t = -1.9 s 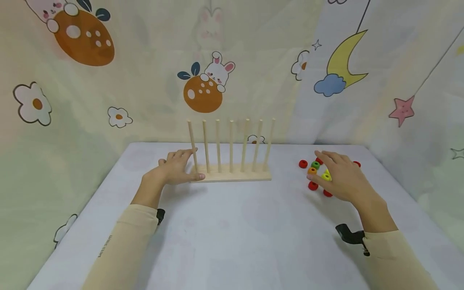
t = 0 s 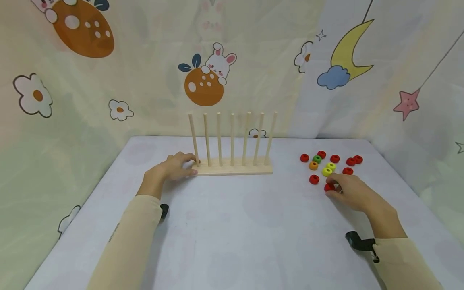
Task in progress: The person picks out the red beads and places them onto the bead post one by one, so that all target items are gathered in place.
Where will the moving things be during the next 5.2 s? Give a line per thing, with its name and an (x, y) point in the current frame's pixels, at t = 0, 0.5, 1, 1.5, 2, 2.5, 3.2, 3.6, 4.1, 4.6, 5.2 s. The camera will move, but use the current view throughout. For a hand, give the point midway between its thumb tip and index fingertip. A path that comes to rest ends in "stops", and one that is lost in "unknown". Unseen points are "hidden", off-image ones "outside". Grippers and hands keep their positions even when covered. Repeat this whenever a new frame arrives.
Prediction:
red bead: (329, 188) (327, 186) (320, 179) (306, 171) (292, 166) (276, 159) (256, 153) (241, 149) (227, 141) (212, 133) (192, 127)
right hand: (329, 192) (326, 189) (315, 181) (306, 175) (292, 170) (276, 164) (256, 158) (244, 153) (229, 146) (220, 136) (201, 129)

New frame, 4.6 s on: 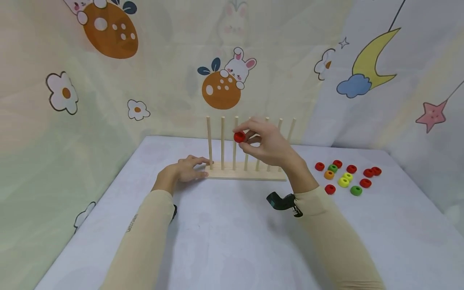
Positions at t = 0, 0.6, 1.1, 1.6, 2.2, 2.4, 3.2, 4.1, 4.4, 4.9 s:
red bead: (239, 137) (220, 131) (214, 121) (211, 116) (211, 167) stops
right hand: (238, 140) (219, 132) (213, 122) (210, 117) (208, 119) (210, 120) (243, 138) (277, 154) (296, 156) (312, 162)

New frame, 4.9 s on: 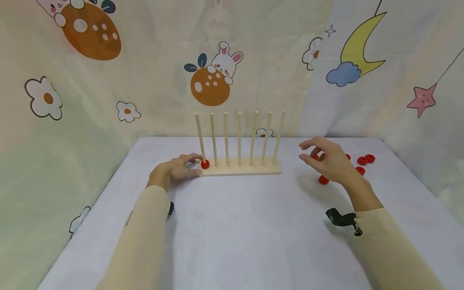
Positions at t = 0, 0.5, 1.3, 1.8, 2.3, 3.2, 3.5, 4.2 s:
red bead: (323, 180) (323, 180) (323, 180) (322, 180) (324, 179) (317, 169) (315, 161) (299, 153)
right hand: (304, 154) (314, 160) (323, 174) (326, 183) (325, 181) (318, 172) (315, 164) (299, 156)

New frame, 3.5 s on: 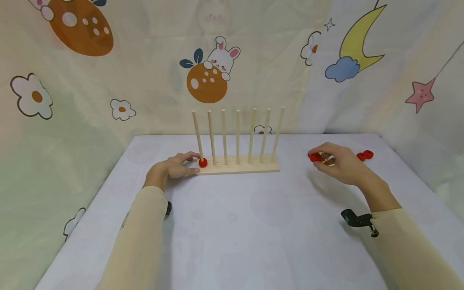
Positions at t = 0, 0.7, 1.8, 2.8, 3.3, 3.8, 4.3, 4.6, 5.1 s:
red bead: (315, 158) (300, 151) (279, 147) (256, 139) (242, 136) (233, 134) (219, 131) (209, 128) (199, 117)
right hand: (314, 161) (299, 153) (277, 150) (254, 143) (240, 139) (230, 137) (215, 135) (206, 131) (195, 119)

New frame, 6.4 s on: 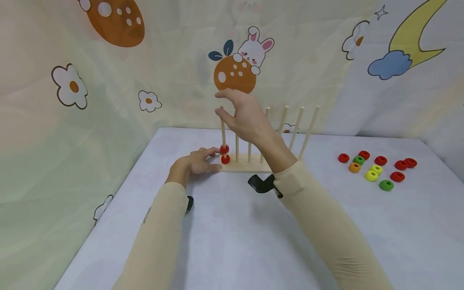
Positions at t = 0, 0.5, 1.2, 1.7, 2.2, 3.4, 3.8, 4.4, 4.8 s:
right hand: (216, 103) (230, 103) (266, 122) (287, 127) (308, 132) (333, 141) (336, 147) (339, 154) (340, 156)

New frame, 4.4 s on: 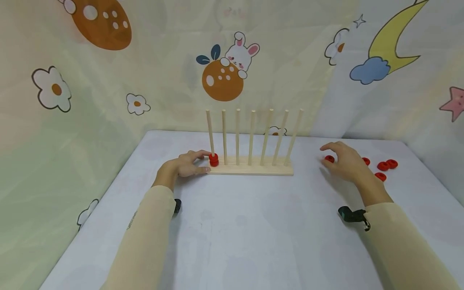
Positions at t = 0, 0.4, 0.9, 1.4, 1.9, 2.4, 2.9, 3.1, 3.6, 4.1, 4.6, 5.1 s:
red bead: (329, 160) (329, 160) (324, 162) (327, 158) (324, 154) (313, 154) (304, 154) (299, 155) (288, 150) (279, 148) (270, 144) (261, 143)
right hand: (324, 156) (325, 158) (326, 162) (323, 157) (320, 158) (313, 157) (303, 157) (298, 157) (287, 153) (277, 150) (269, 146) (260, 145)

